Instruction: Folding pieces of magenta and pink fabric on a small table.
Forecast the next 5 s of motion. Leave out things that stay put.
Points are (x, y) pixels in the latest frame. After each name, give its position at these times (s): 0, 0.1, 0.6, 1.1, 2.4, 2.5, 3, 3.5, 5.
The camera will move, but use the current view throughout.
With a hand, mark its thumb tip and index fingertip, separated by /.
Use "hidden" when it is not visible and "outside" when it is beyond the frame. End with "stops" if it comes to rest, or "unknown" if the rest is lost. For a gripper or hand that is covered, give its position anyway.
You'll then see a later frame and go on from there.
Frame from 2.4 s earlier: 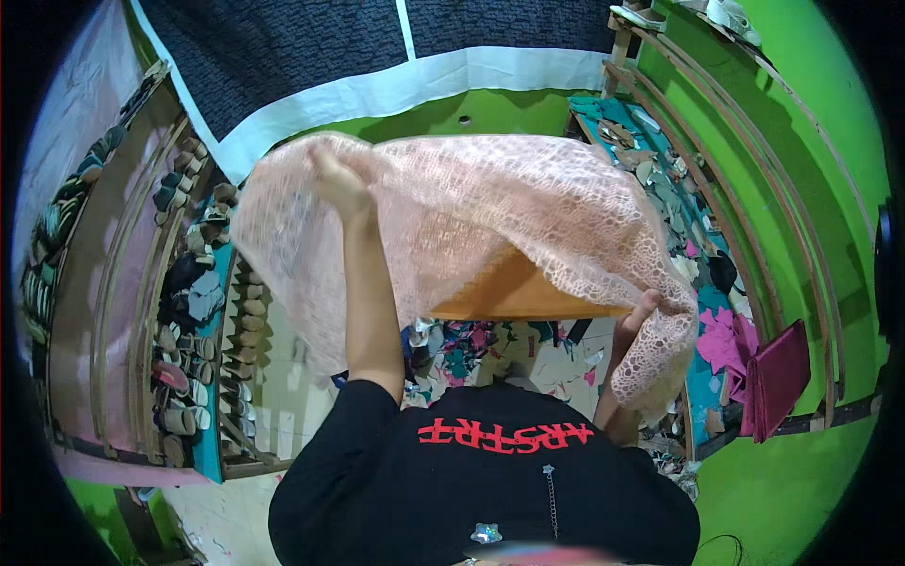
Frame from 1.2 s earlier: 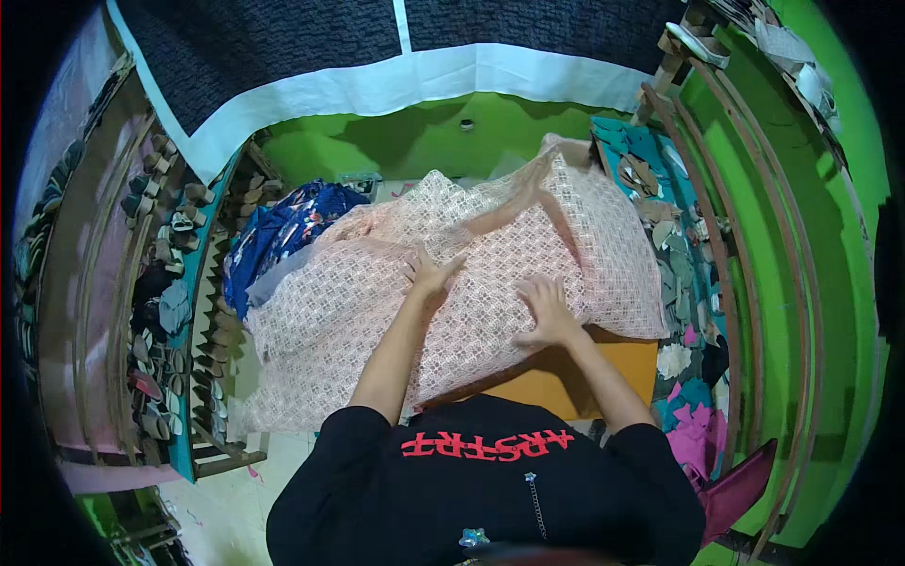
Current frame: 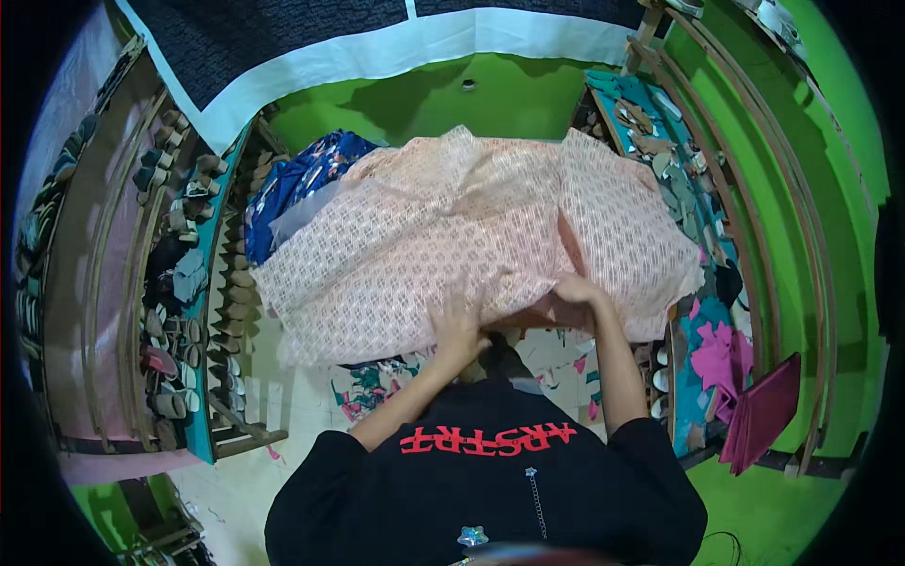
pale pink lace fabric: (474, 241) (471, 241) (476, 246) (484, 235) (453, 257) (445, 260) (465, 258) (480, 238) (465, 180)
left hand: (488, 348)/(487, 293) (459, 336)/(453, 295) (374, 303)/(371, 294) (307, 269)/(313, 264) (320, 241)/(314, 245) (326, 212)/(326, 211) (319, 262)/(284, 264) (384, 205)/(356, 188) (476, 244)/(485, 224)
right hand: (548, 287)/(542, 284) (550, 287)/(544, 283) (604, 313)/(620, 292) (679, 327)/(683, 310) (511, 341)/(513, 334) (496, 366)/(502, 354) (529, 272)/(537, 249) (606, 193)/(616, 190) (570, 245)/(561, 223)

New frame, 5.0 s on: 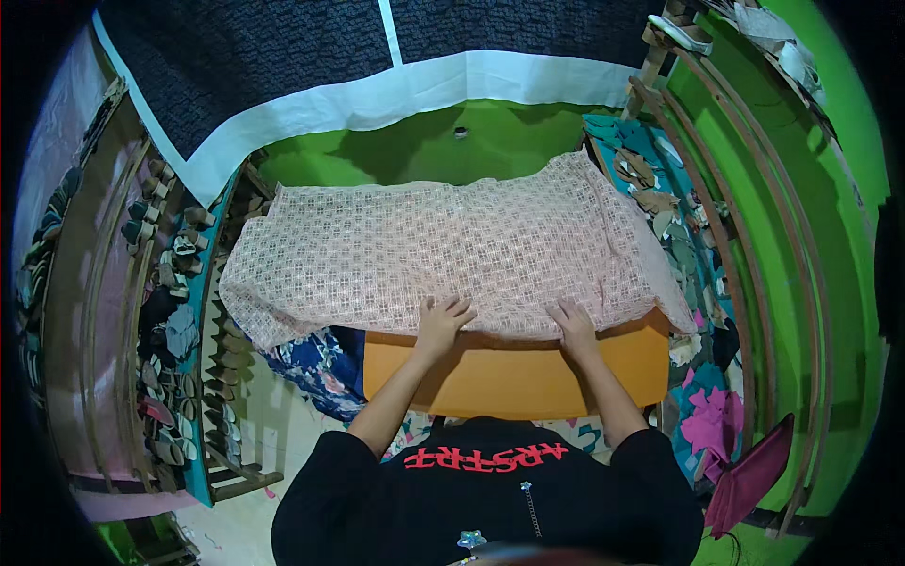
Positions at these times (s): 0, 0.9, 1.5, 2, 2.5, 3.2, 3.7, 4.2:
pale pink lace fabric: (452, 262) (480, 335) (505, 323) (494, 335) (444, 316) (436, 312) (434, 324) (448, 354)
left hand: (463, 331)/(472, 311) (478, 411)/(490, 405) (462, 398)/(479, 394) (460, 400)/(466, 379) (307, 331)/(340, 298) (255, 294)/(252, 279) (330, 335)/(317, 329) (330, 403)/(290, 392)
right hand: (561, 328)/(552, 307) (592, 423)/(617, 418) (662, 397)/(668, 400) (525, 418)/(528, 391) (604, 391)/(588, 370) (586, 407)/(577, 390) (551, 421)/(543, 404) (539, 471)/(537, 461)

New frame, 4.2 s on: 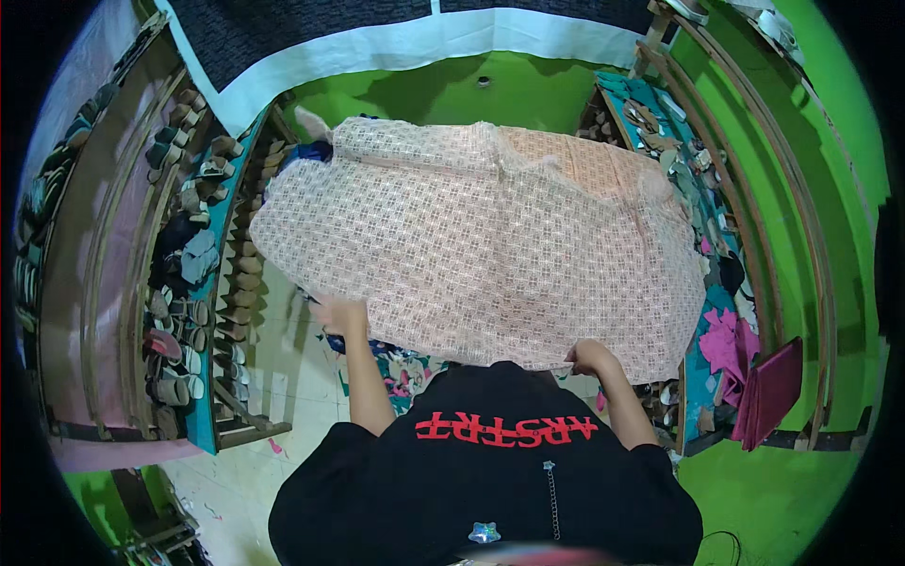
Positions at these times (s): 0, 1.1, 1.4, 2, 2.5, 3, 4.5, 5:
pale pink lace fabric: (488, 243) (503, 236) (503, 160) (503, 194) (499, 196) (491, 199) (489, 238) (496, 220)
left hand: (363, 303)/(322, 293) (373, 174)/(368, 172) (389, 76)/(371, 61) (455, 217)/(426, 195) (452, 289)/(446, 242) (405, 260)/(408, 237) (387, 338)/(387, 323) (417, 209)/(408, 190)
right hand: (574, 372)/(571, 365) (659, 191)/(665, 186) (656, 98)/(669, 83) (607, 223)/(623, 211) (575, 286)/(569, 246) (584, 270)/(569, 257) (577, 356)/(568, 353) (586, 278)/(584, 273)

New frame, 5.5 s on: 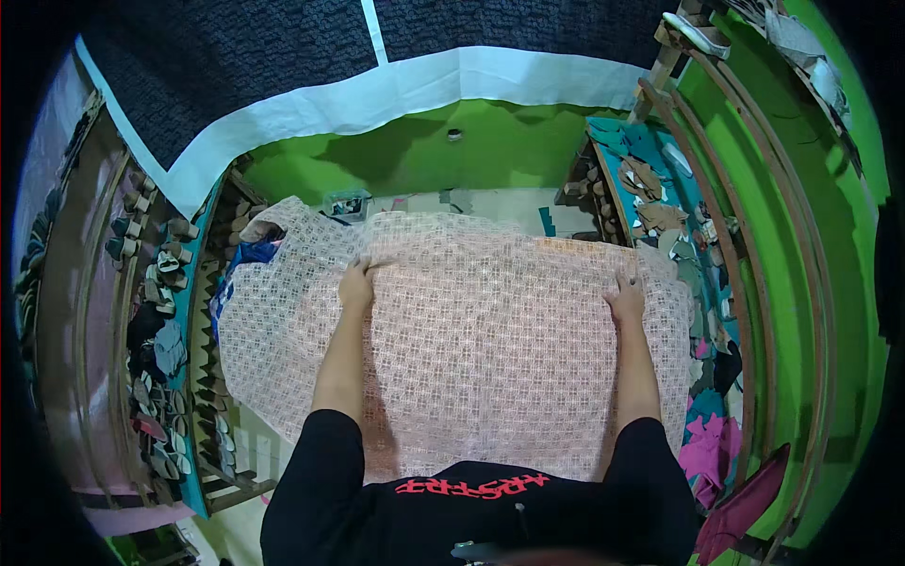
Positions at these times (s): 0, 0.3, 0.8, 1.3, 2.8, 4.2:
pale pink lace fabric: (464, 342) (472, 338) (475, 286) (460, 323) (464, 365) (483, 340)
left hand: (375, 276)/(368, 257) (354, 254)/(354, 245) (416, 201)/(400, 180) (424, 438)/(433, 399) (434, 392)/(403, 353) (504, 318)/(484, 291)
right hand: (609, 298)/(623, 272) (629, 285)/(634, 283) (585, 223)/(594, 209) (560, 416)/(573, 373) (642, 373)/(663, 355) (562, 372)/(578, 338)

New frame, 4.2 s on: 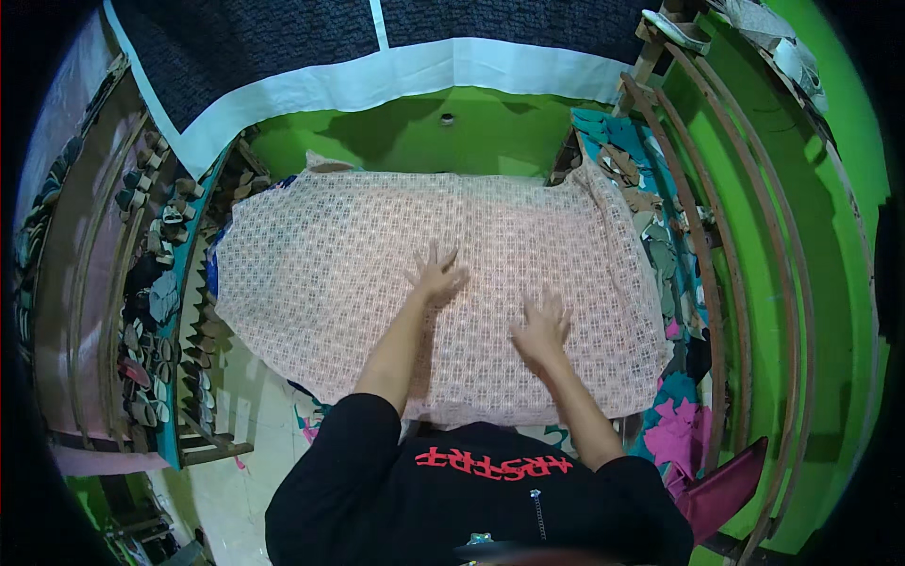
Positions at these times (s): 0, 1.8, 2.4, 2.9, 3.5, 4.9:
pale pink lace fabric: (450, 294) (361, 303) (367, 312) (376, 334) (351, 333) (454, 321)
left hand: (469, 272)/(453, 250) (187, 279)/(206, 267) (191, 342)/(192, 330) (219, 326)/(213, 315) (129, 290)/(132, 286) (444, 396)/(439, 353)
right hand: (520, 324)/(537, 293) (542, 380)/(546, 367) (511, 416)/(507, 399) (395, 408)/(420, 362) (450, 382)/(444, 366) (563, 424)/(569, 410)

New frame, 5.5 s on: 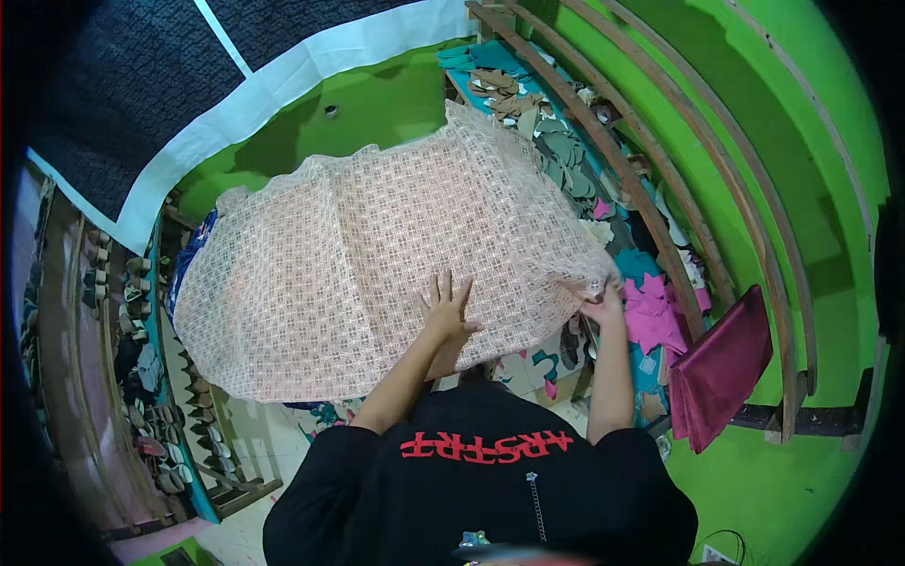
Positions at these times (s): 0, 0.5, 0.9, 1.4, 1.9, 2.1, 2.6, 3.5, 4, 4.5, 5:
pale pink lace fabric: (389, 262) (375, 265) (347, 283) (312, 285) (316, 281) (328, 273) (299, 279) (312, 294) (289, 290) (265, 311) (268, 322)
left hand: (479, 330)/(470, 280) (487, 320)/(468, 274) (499, 280)/(486, 239) (302, 350)/(316, 336) (282, 315)/(283, 304) (273, 310)/(279, 299) (284, 356)/(284, 344) (242, 378)/(248, 380) (263, 377)/(250, 386) (221, 388)/(209, 389) (220, 385)/(207, 399)
right hand: (602, 280)/(584, 282) (557, 227)/(579, 207) (472, 170)/(479, 166) (340, 353)/(312, 343) (452, 216)/(457, 209) (499, 199)/(500, 221) (299, 98)/(315, 85) (401, 191)/(415, 186) (358, 160)/(362, 145) (243, 167)/(238, 161) (352, 273)/(368, 259)

